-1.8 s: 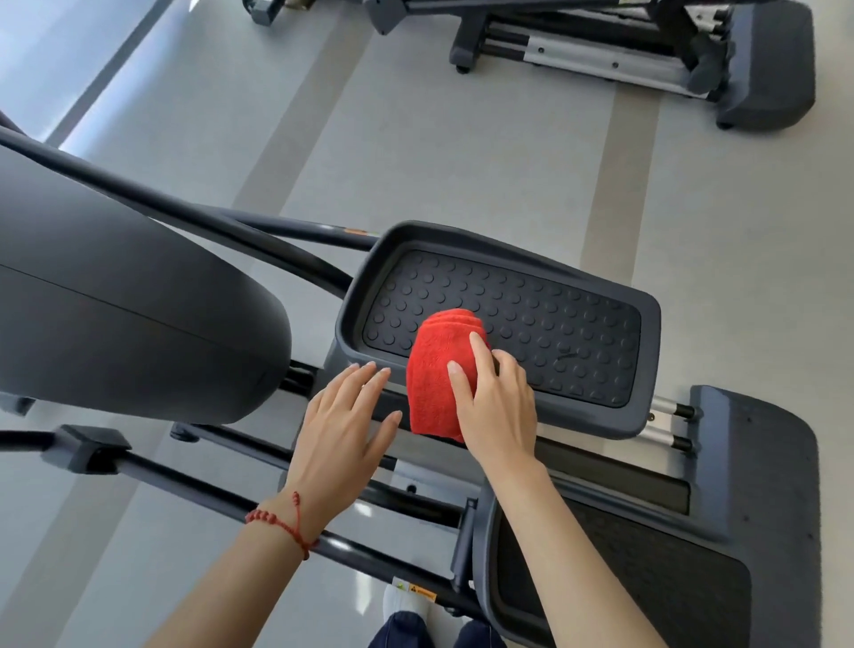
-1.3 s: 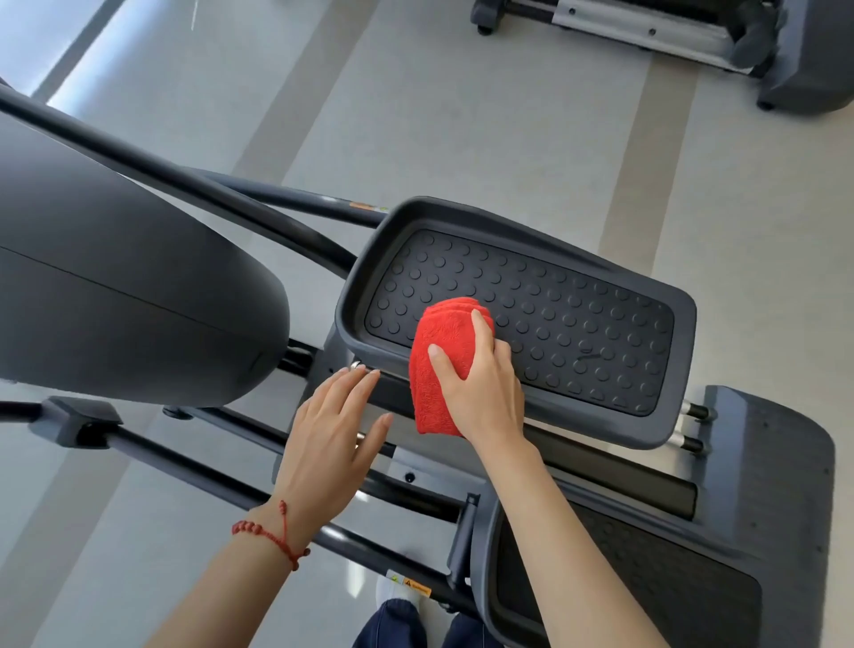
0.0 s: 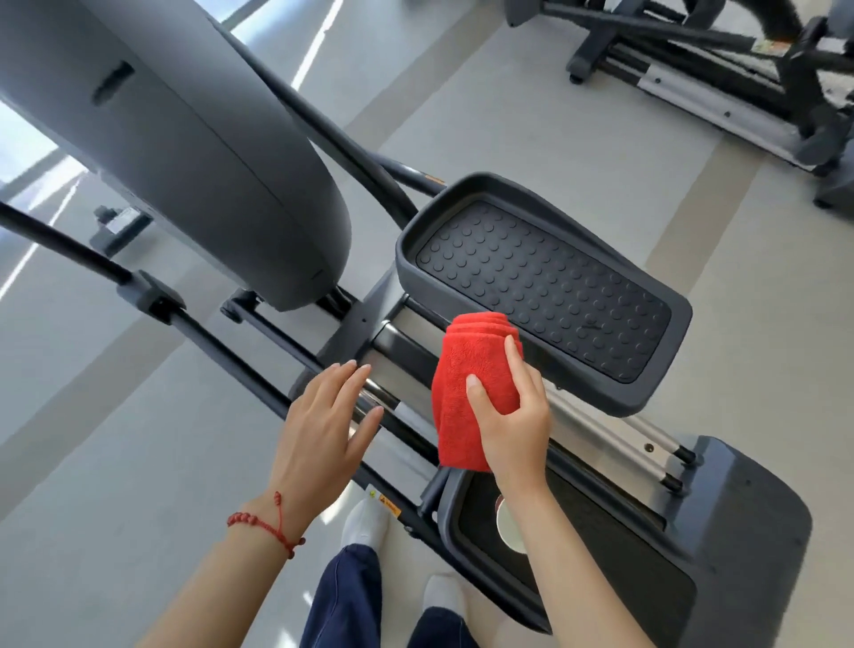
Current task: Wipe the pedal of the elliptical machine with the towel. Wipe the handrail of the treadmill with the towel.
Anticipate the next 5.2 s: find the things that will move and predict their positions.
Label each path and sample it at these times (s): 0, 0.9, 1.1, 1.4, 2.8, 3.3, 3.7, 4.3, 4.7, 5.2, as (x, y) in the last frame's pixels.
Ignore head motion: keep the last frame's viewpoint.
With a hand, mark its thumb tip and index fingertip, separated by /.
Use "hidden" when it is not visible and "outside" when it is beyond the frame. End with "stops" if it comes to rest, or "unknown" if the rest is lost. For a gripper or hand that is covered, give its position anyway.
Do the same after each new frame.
red folded towel: (475, 390) outside outside outside hidden hidden hidden hidden hidden hidden
left hand: (384, 401)/(364, 371) outside outside outside unknown
right hand: (469, 375)/(505, 333) outside/(349, 632) outside outside unknown

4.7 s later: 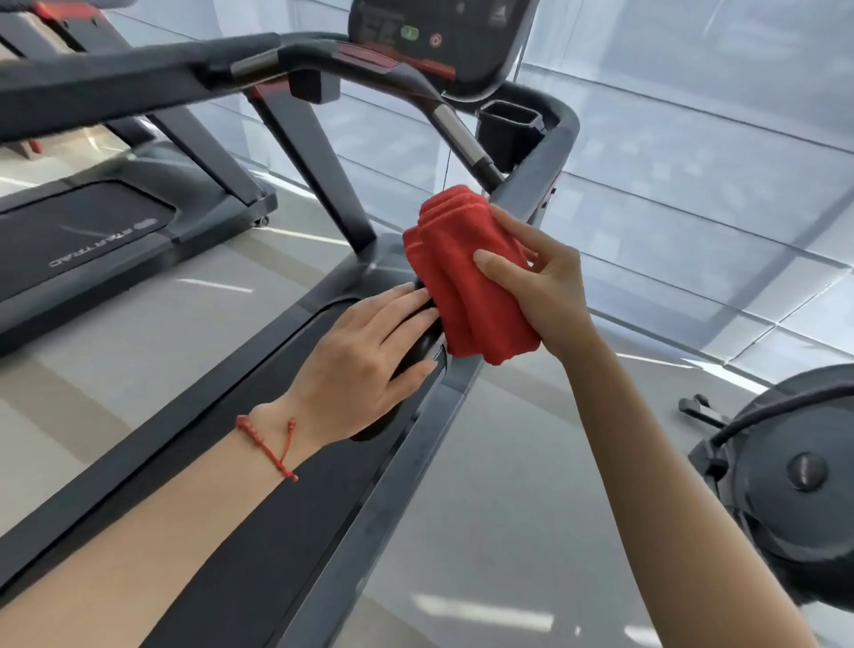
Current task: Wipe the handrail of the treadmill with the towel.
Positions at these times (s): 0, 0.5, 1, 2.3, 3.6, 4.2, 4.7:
red folded towel: (470, 274) (462, 260) (471, 249) (500, 225) (523, 200) (528, 192) (541, 176)
left hand: (432, 351)/(427, 305) (432, 339)/(413, 291) (442, 309)/(417, 274) (462, 274)/(426, 254) (499, 225)/(472, 212) (510, 204)/(483, 193) (510, 197)/(488, 189)
right hand: (475, 255)/(489, 210) (453, 247)/(457, 197) (465, 235)/(465, 192) (484, 216)/(487, 174) (511, 197)/(505, 160) (517, 191)/(507, 154) (532, 172)/(525, 140)

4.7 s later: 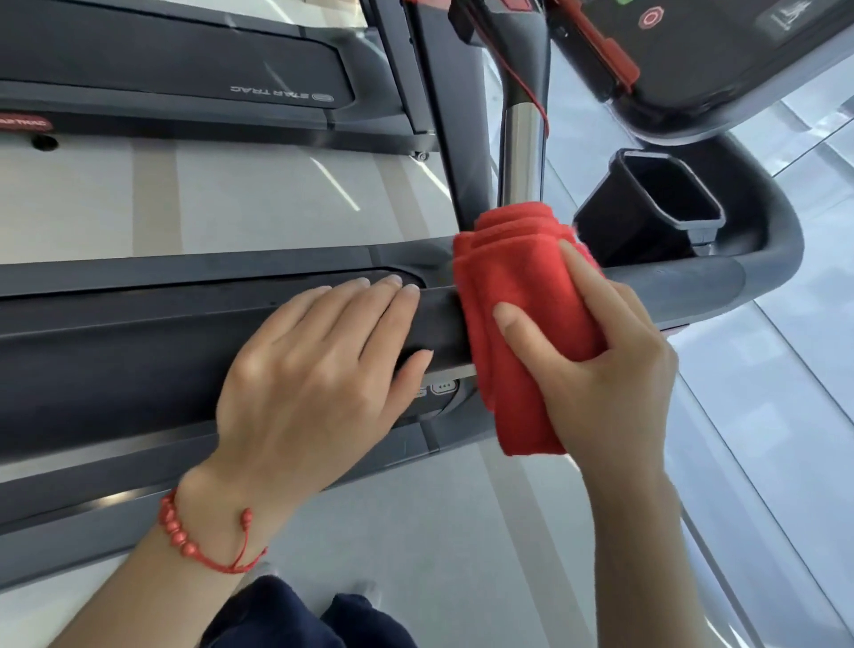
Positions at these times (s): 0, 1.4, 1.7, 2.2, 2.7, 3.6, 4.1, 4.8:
red folded towel: (528, 325) (612, 318) (649, 310) (677, 305) (697, 307) (764, 298) (770, 210) (701, 205)
left hand: (414, 322)/(397, 278) (523, 334)/(502, 293) (529, 327)/(507, 291) (592, 313)/(567, 281) (624, 312)/(601, 282) (676, 294)/(649, 271) (694, 277)/(666, 261) (680, 276)/(648, 262)
right hand: (504, 306)/(557, 239) (589, 309)/(635, 245) (623, 298)/(664, 238) (656, 292)/(696, 236) (677, 299)/(715, 240) (754, 290)/(778, 236) (769, 200)/(764, 145) (687, 210)/(662, 164)

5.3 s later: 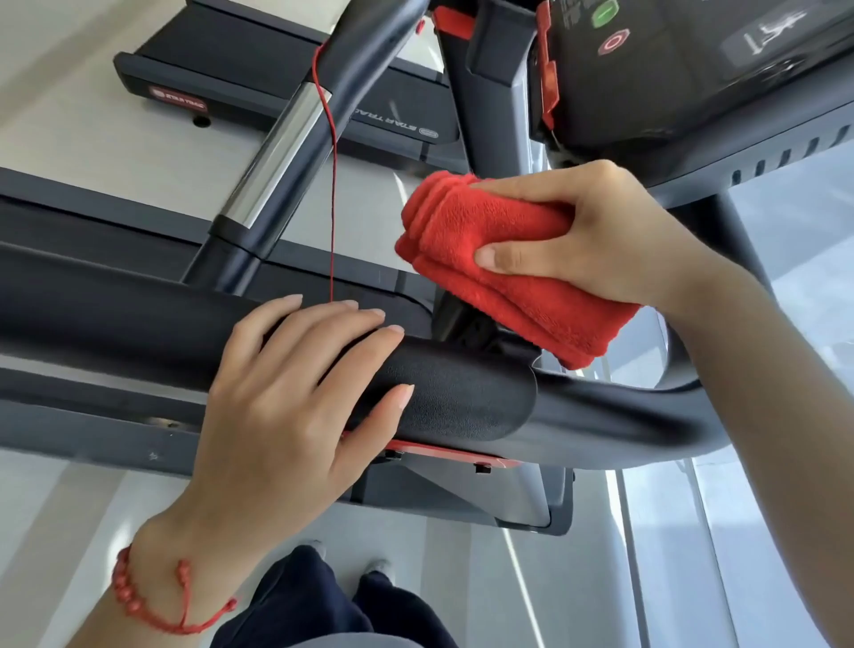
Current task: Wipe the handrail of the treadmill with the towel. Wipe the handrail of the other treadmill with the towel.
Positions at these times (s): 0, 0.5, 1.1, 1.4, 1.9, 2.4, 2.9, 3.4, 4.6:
red folded towel: (514, 265) (587, 316) (616, 272) (638, 316) (701, 394) (502, 574) outside outside outside
left hand: (393, 352)/(381, 322) (432, 356)/(420, 327) (441, 362)/(428, 333) (440, 369)/(425, 332) (444, 440)/(427, 381) (240, 579)/(229, 499) outside outside unknown
right hand: (474, 255)/(456, 185) (555, 323)/(546, 236) (586, 259)/(590, 190) (604, 305)/(598, 232) (669, 381)/(681, 274) (466, 572)/(498, 429) outside outside outside

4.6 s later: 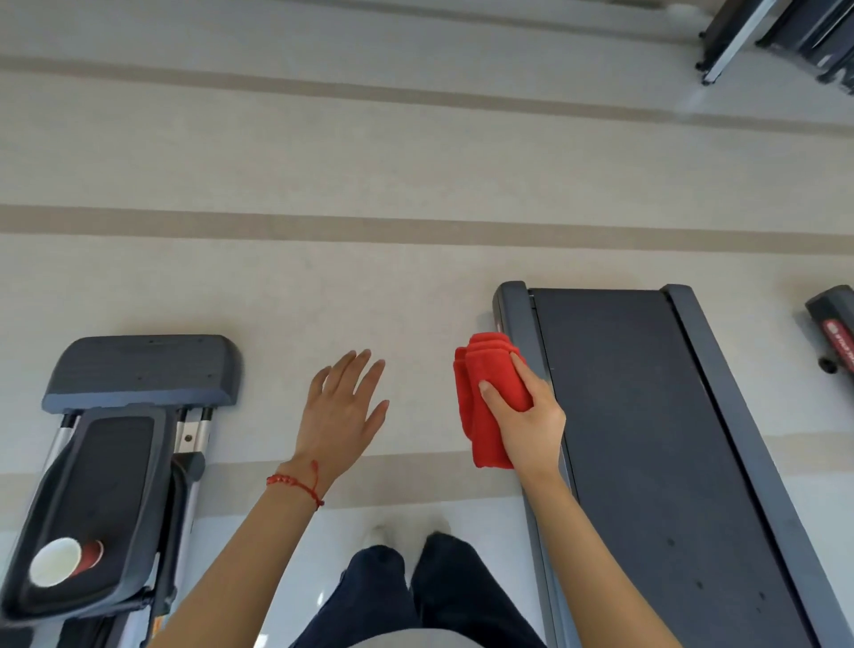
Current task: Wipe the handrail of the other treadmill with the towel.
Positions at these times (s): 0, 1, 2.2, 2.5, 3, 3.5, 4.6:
red folded towel: (491, 398) (477, 158) (493, 22) (508, 8) (537, 4) (601, 29) (735, 36)
left hand: (382, 398)/(373, 374) (405, 139)/(394, 139) (448, 7)/(442, 12) (466, 6)/outside outside (580, 7)/(585, 18) (704, 32)/(712, 35)
right hand: (484, 379)/(513, 349) (475, 142)/(493, 130) (492, 10)/(507, 4) outside outside (608, 21)/(629, 25) (740, 37)/(762, 30)

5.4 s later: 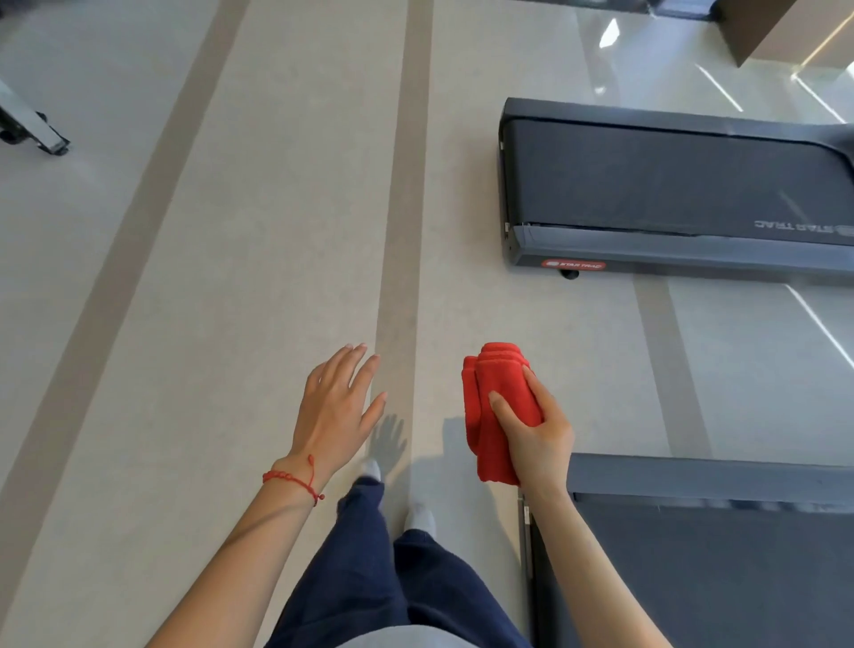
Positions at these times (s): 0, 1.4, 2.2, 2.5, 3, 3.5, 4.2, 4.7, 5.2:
red folded towel: (499, 410) (638, 234) (740, 256) (819, 299) outside outside outside outside outside
left hand: (376, 399)/(369, 363) (564, 186)/(581, 164) (716, 182)/(725, 182) (800, 210)/(799, 214) outside outside outside outside outside
right hand: (495, 392)/(522, 363) (646, 217)/(680, 225) (760, 245)/(794, 270) (841, 288)/outside outside outside outside outside outside

